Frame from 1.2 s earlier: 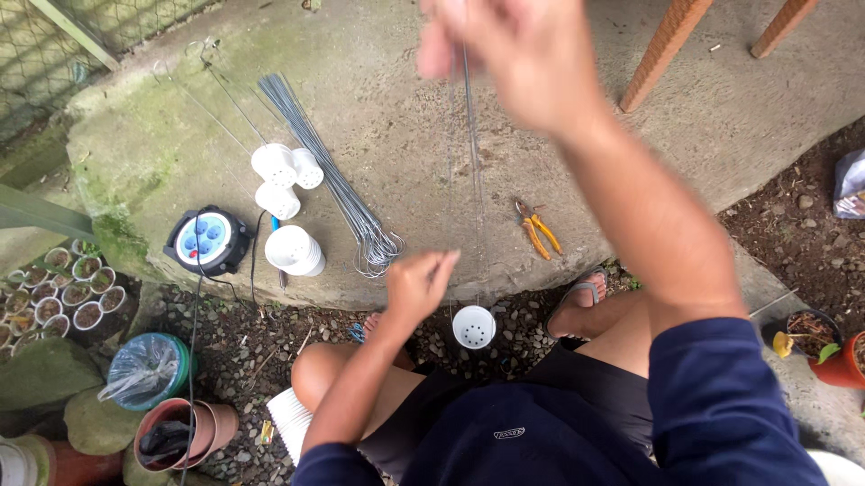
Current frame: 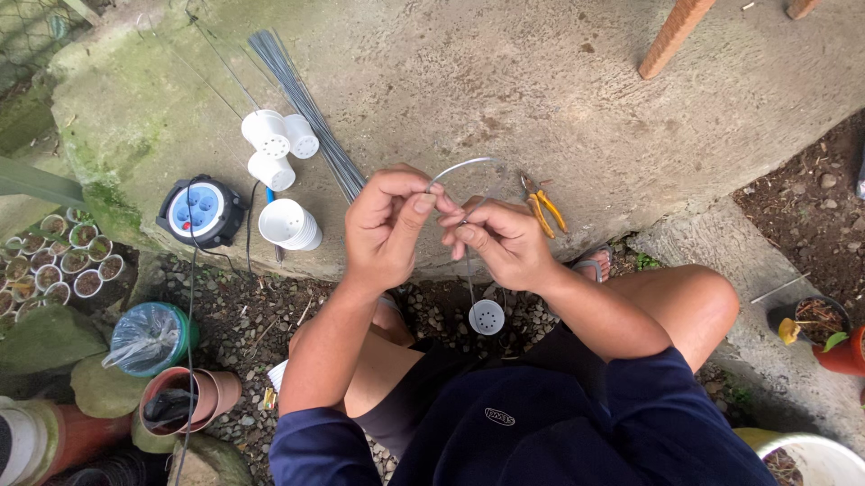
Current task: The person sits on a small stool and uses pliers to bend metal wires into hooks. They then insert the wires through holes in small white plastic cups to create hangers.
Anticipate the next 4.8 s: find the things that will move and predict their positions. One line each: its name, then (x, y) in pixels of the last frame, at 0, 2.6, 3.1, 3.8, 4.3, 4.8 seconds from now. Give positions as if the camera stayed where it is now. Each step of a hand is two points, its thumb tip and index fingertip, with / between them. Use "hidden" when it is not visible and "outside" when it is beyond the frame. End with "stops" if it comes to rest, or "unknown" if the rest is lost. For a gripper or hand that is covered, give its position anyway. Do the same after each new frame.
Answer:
white plastic cup with wire hanger: (487, 317) (396, 275) (192, 259) (166, 209) (168, 207) (162, 220)
left hand: (425, 201)/(430, 194) (428, 284)/(379, 257) (208, 246)/(180, 242) (164, 195)/(158, 216) (174, 192)/(139, 207) (204, 233)/(186, 229)

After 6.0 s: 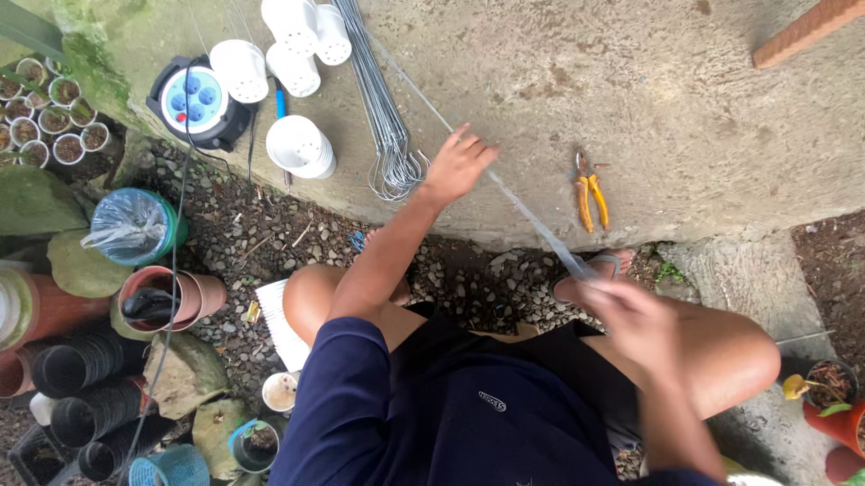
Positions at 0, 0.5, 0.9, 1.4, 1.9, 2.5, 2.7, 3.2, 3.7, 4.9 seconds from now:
three-strand wire hanger with hook: (507, 193) (729, 160) (651, 188) (561, 176) (572, 204) (568, 203) (570, 204) (574, 210) (558, 197) (567, 200)
left hand: (479, 160)/(497, 150) (607, 180)/(621, 174) (585, 250)/(603, 264) (542, 204)/(555, 138) (602, 180)/(626, 148) (587, 182)/(599, 156) (585, 174)/(596, 160) (601, 184)/(618, 154) (582, 169)/(601, 141) (602, 186)/(590, 164)
right hand: (596, 299)/(593, 287) outside (632, 221)/(630, 209) (554, 245)/(556, 235) (568, 252)/(567, 240) (561, 241)/(568, 233) (564, 241)/(572, 233) (564, 247)/(575, 241) (566, 241)/(574, 237) (546, 229)/(566, 222)

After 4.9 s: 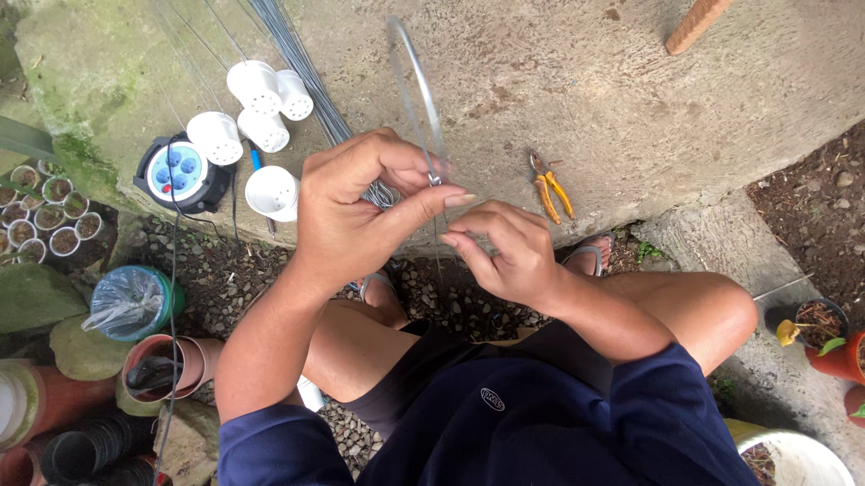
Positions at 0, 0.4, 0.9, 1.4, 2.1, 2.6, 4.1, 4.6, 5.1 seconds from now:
three-strand wire hanger with hook: (441, 209) (441, 206) (436, 210) (434, 216) (440, 205) (439, 198) (441, 90) (423, 107) (431, 131)
left hand: (454, 192)/(431, 175) (457, 192)/(449, 160) (454, 181)/(429, 173) (450, 195)/(441, 163) (450, 177)/(452, 140) (444, 161)/(447, 140) unknown
right hand: (444, 238)/(457, 228) (444, 229)/(454, 224) (452, 229)/(457, 223) (460, 231)/(464, 220) (450, 241)/(455, 232) (447, 244)/(447, 234) (470, 270)/(467, 261) (471, 283)/(466, 277) (473, 296)/(463, 289)

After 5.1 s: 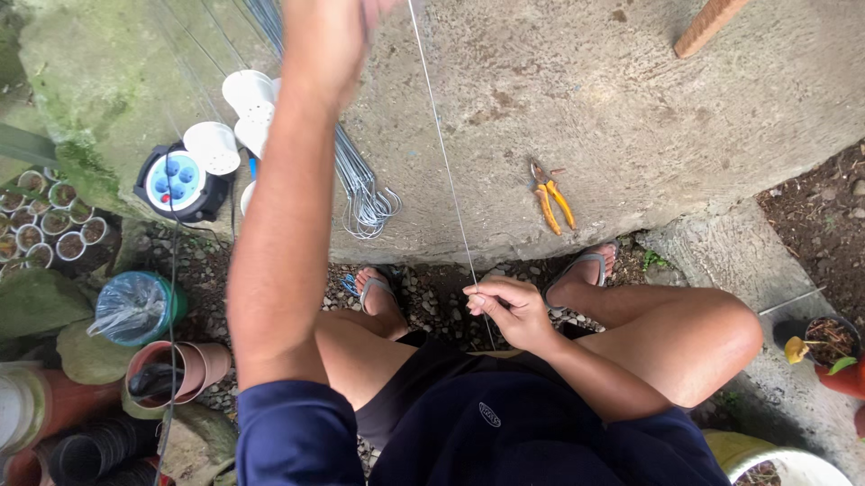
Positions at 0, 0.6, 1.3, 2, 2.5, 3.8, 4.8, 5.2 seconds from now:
three-strand wire hanger with hook: (439, 135) (441, 159) (455, 164) (451, 212) (457, 232) (467, 261) stops
yellow-handled pliers: (549, 194) (549, 194) (549, 194) (549, 194) (549, 194) (503, 276) stops
left hand: outside (430, 147)/(415, 143) (444, 198)/(431, 187) (461, 270)/(467, 265) (470, 296)/(475, 293) (479, 326)/(486, 323) stops
right hand: (477, 299)/(467, 292) (461, 248)/(456, 246) (453, 187)/(452, 190) (487, 287)/(503, 287) (532, 276)/(555, 272) (554, 375)/(551, 365) stops

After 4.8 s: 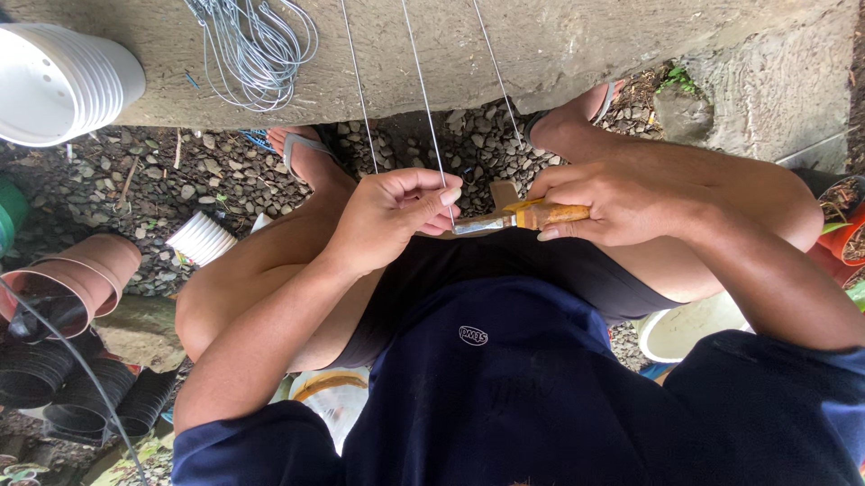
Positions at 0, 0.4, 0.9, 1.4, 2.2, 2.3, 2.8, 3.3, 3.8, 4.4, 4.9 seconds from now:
yellow-handled pliers: (524, 216) (525, 216) (523, 217) (525, 218) (525, 217) (525, 217) (522, 213) (527, 210) (526, 203) (589, 37) (565, 56)
right hand: (544, 241)/(533, 223) (545, 242)/(540, 224) (543, 241)/(544, 223) (539, 242)/(538, 217) (535, 230)/(529, 205) (535, 227)/(532, 201) (533, 210)/(547, 171) (544, 176)/(557, 159) (554, 161)/(552, 130) (577, 70)/(604, 39) (555, 94)/(578, 88)

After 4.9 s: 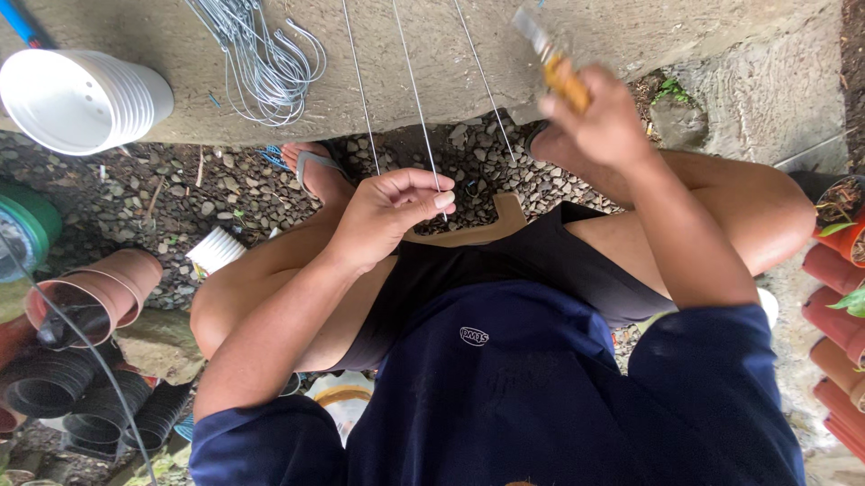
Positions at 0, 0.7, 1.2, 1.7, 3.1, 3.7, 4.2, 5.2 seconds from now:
three-strand wire hanger with hook: (415, 88) (414, 94) (414, 93) (414, 92) (410, 93) (402, 87) (400, 81) (391, 51)
yellow-handled pliers: (557, 70) (507, 233) (505, 213) (505, 212) (512, 201) (568, 28) stops
left hand: (442, 199)/(449, 187) (440, 199)/(449, 187) (441, 199)/(450, 189) (441, 200)/(451, 189) (445, 190)/(448, 192) (432, 182)/(439, 181) (436, 186)/(437, 171) (441, 188)/(438, 173)
right hand: (550, 107)/(572, 101) (526, 255)/(516, 257) (518, 228)/(521, 209) (516, 224)/(523, 206) (547, 170)/(527, 152) (566, 59)/(592, 17) (500, 131)/(535, 107) (393, 143)/(376, 167)

